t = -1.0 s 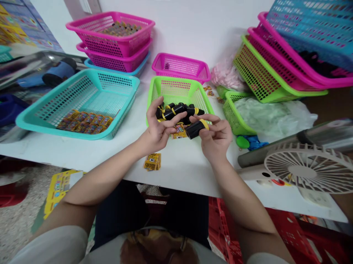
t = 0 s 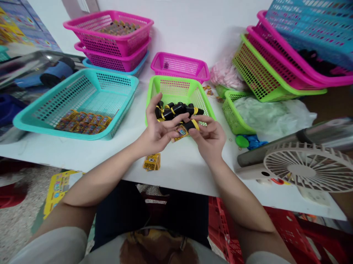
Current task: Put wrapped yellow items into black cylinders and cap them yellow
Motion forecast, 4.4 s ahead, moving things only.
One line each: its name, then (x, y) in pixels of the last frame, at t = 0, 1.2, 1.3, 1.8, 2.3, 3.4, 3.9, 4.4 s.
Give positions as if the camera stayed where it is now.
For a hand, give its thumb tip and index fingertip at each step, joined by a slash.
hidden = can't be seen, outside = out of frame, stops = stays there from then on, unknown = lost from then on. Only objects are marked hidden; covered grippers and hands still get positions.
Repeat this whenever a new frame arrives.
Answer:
black cylinder with yellow cap: (191, 125) (173, 139) (170, 140) (169, 142) (169, 143) (134, 107) (108, 113) hidden
right hand: (191, 131)/(201, 135) (167, 151)/(170, 135) (167, 152)/(169, 138) (166, 152)/(166, 146) (166, 154)/(167, 149) (194, 119)/(195, 115) (194, 133)/(186, 129) (194, 131)/(191, 131)

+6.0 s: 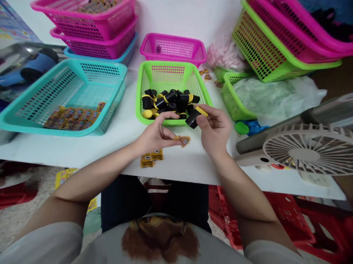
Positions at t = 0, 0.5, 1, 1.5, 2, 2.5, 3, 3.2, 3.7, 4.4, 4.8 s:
black cylinder with yellow cap: (195, 117) (189, 124) (191, 123) (188, 124) (185, 125) (174, 128) (170, 133) (166, 135) (162, 144) (172, 135) (173, 134)
yellow printed wrapper sleeve: (184, 140) (182, 136) (181, 133) (181, 136) (170, 131) (166, 130) hidden hidden hidden hidden hidden
left hand: (184, 145)/(180, 120) (179, 143)/(177, 115) (176, 142)/(172, 113) (177, 142)/(173, 118) (178, 137)/(163, 109) (178, 142)/(157, 114) (182, 144)/(169, 118) (177, 145)/(172, 121) (177, 159)/(177, 132) (176, 138)/(170, 125) (173, 137)/(173, 122)
right hand: (198, 118)/(197, 110) (196, 120)/(202, 126) (199, 115)/(203, 121) (194, 115)/(200, 124) (185, 129)/(196, 132) (177, 133)/(185, 136) (168, 145)/(169, 130) (165, 147)/(160, 135) (162, 158)/(157, 148) (168, 142)/(168, 127) (168, 143)/(171, 133)

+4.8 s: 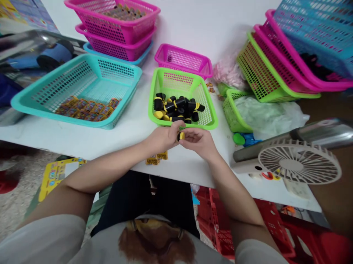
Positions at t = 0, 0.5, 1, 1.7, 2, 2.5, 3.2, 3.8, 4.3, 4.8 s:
black cylinder with yellow cap: (180, 136) (175, 133) (179, 133) (139, 115) (126, 109) (106, 100) stops
yellow printed wrapper sleeve: hidden hidden (176, 135) (137, 116) (125, 110) (106, 101) stops
black cylinder with yellow cap: hidden hidden hidden hidden hidden (198, 107) (202, 118) (208, 117) (210, 120) (204, 125)
yellow printed wrapper sleeve: hidden hidden hidden hidden hidden hidden (158, 154) (184, 139) (181, 129) (185, 134)
left hand: (179, 139)/(181, 125) (183, 140)/(179, 119) (188, 141)/(185, 129) (113, 95)/(104, 95) (123, 89)/(112, 91) (162, 176)/(168, 156) (156, 157)/(160, 162) (186, 136)/(193, 130) (181, 134)/(183, 127) (180, 135)/(180, 130)
right hand: (177, 143)/(179, 134) (173, 145)/(172, 130) (180, 140)/(181, 131) (199, 121)/(199, 115) (189, 119)/(188, 124) (191, 112)/(194, 106) (198, 121)/(200, 112) (203, 119)/(208, 110) (203, 125)/(211, 114) (207, 124)/(209, 127)

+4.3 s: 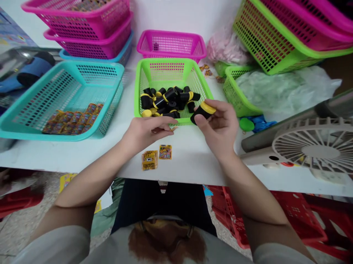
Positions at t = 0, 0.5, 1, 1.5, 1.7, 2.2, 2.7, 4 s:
black cylinder with yellow cap: (203, 112) (196, 120) (188, 128) (188, 130) (187, 127) (174, 132) (171, 129) (161, 144)
yellow printed wrapper sleeve: (173, 128) (178, 132) (178, 135) (177, 138) (172, 133) (166, 135) (165, 131) hidden
right hand: (196, 119)/(204, 104) (198, 118)/(204, 120) (193, 120)/(202, 128) (190, 125)/(200, 130) (188, 122)/(199, 131) (175, 137)/(187, 142) (176, 134)/(179, 128) (164, 152)/(154, 152)

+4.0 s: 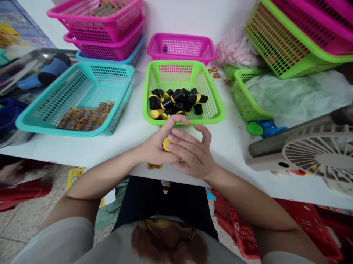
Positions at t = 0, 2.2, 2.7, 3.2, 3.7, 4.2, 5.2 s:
black cylinder with yellow cap: (167, 144) (92, 107) stops
black cylinder with yellow cap: hidden hidden hidden (212, 100) (202, 113) (191, 116) (175, 134)
yellow printed wrapper sleeve: (170, 153) (170, 153) (179, 154) (187, 120) (183, 126) (181, 127) hidden
right hand: (170, 152)/(161, 151) (194, 111)/(197, 103) (195, 115)/(199, 111) (207, 110)/(212, 86) (211, 112)/(199, 106) (191, 122)/(189, 108) (171, 149)/(177, 126)

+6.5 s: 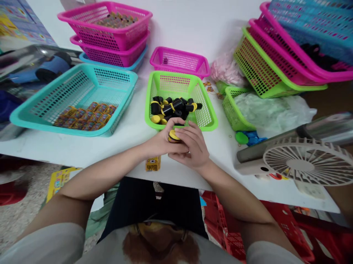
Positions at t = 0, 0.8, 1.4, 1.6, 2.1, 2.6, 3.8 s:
black cylinder with yellow cap: (174, 136) (169, 147) (117, 101) hidden hidden hidden hidden
black cylinder with yellow cap: hidden hidden hidden hidden (200, 98) (210, 107) (206, 109)
yellow printed wrapper sleeve: hidden hidden hidden hidden hidden (156, 162) (193, 128)
left hand: (187, 150)/(183, 126) (181, 168)/(185, 135) (130, 110)/(121, 106) (98, 91)/(93, 92) (96, 98)/(88, 100) (150, 172)/(155, 160) (190, 131)/(189, 111)
right hand: (169, 151)/(175, 133) (172, 165)/(167, 153) (196, 109)/(188, 101) (199, 114)/(189, 106) (199, 104)/(197, 95) (207, 114)/(213, 93) (206, 112)/(211, 98)

